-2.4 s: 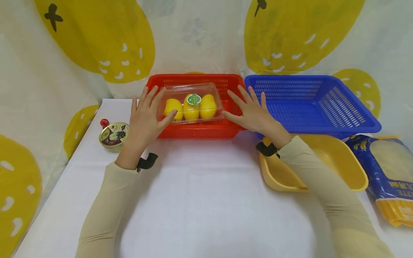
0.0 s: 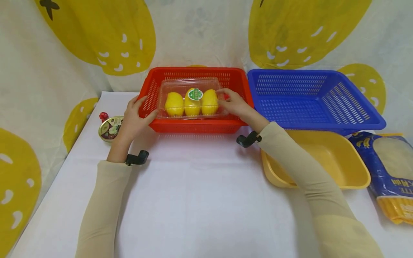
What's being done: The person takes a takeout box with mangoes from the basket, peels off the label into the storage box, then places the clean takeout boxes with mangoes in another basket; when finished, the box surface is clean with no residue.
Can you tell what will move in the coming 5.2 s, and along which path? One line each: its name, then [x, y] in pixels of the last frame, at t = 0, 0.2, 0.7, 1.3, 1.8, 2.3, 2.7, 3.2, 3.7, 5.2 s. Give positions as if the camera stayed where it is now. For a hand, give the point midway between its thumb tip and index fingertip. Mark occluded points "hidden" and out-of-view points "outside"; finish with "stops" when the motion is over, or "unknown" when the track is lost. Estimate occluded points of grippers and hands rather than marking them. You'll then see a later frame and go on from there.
clear plastic box of mangoes: [192, 100] [192, 100] [190, 99] [192, 95] [193, 90] [193, 87] [188, 84] [192, 83] [196, 88] [210, 100]
round green label sticker: [195, 94] [195, 94] [193, 94] [195, 90] [196, 85] [198, 81] [193, 76] [196, 75] [200, 80] [216, 93]
left hand: [154, 102] [154, 103] [153, 103] [153, 103] [153, 102] [152, 102] [152, 102] [152, 102] [151, 99] [173, 111]
right hand: [221, 96] [221, 96] [220, 95] [221, 92] [224, 87] [227, 84] [225, 79] [230, 79] [235, 83] [253, 98]

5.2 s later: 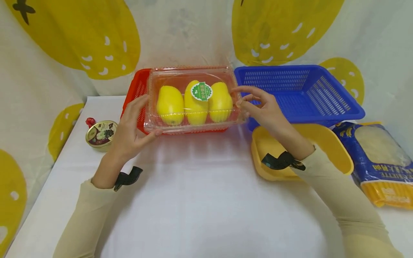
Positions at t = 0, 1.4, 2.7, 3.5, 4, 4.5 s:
clear plastic box of mangoes: [196, 100] [197, 129] [207, 160] stops
round green label sticker: [201, 92] [209, 125] [215, 156] [212, 155] stops
left hand: [160, 112] [155, 146] [164, 177] [167, 177] [167, 175] [166, 161]
right hand: [239, 95] [253, 140] [254, 168] [246, 166] [244, 167] [242, 162]

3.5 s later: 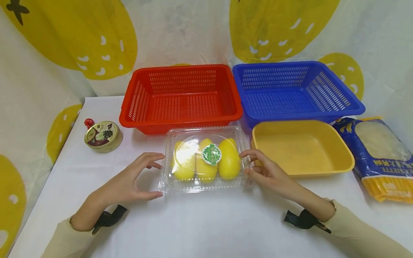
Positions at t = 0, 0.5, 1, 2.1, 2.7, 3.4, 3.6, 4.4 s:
round green label sticker: [212, 154] [212, 154] [212, 154] [212, 154] [212, 154] [212, 154] [214, 155] [219, 148]
left hand: [167, 177] [167, 175] [165, 161] [179, 155] stops
right hand: [246, 165] [244, 166] [242, 160] [220, 147] [220, 147] [223, 146] [224, 146] [229, 140]

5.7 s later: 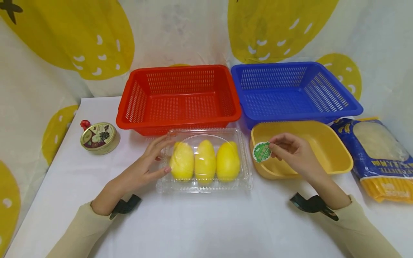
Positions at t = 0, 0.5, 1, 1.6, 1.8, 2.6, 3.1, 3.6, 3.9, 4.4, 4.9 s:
round green label sticker: [262, 152] [278, 149] [284, 150] [285, 155] stops
right hand: [275, 146] [291, 146] [298, 146] [297, 150] [297, 150] [299, 149] [305, 143] [318, 130] [330, 121] [344, 115] [341, 113]

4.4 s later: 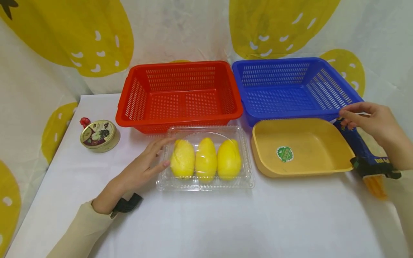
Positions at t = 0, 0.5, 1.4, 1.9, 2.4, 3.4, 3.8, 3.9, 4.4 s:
clear plastic box of mangoes: [205, 158] [205, 158] [207, 160] [207, 158] [213, 159] [227, 165] [231, 160] [233, 156] [239, 140]
left hand: [176, 151] [177, 152] [176, 151] [174, 149] [179, 146] [190, 147] [192, 142] [193, 140] [196, 129]

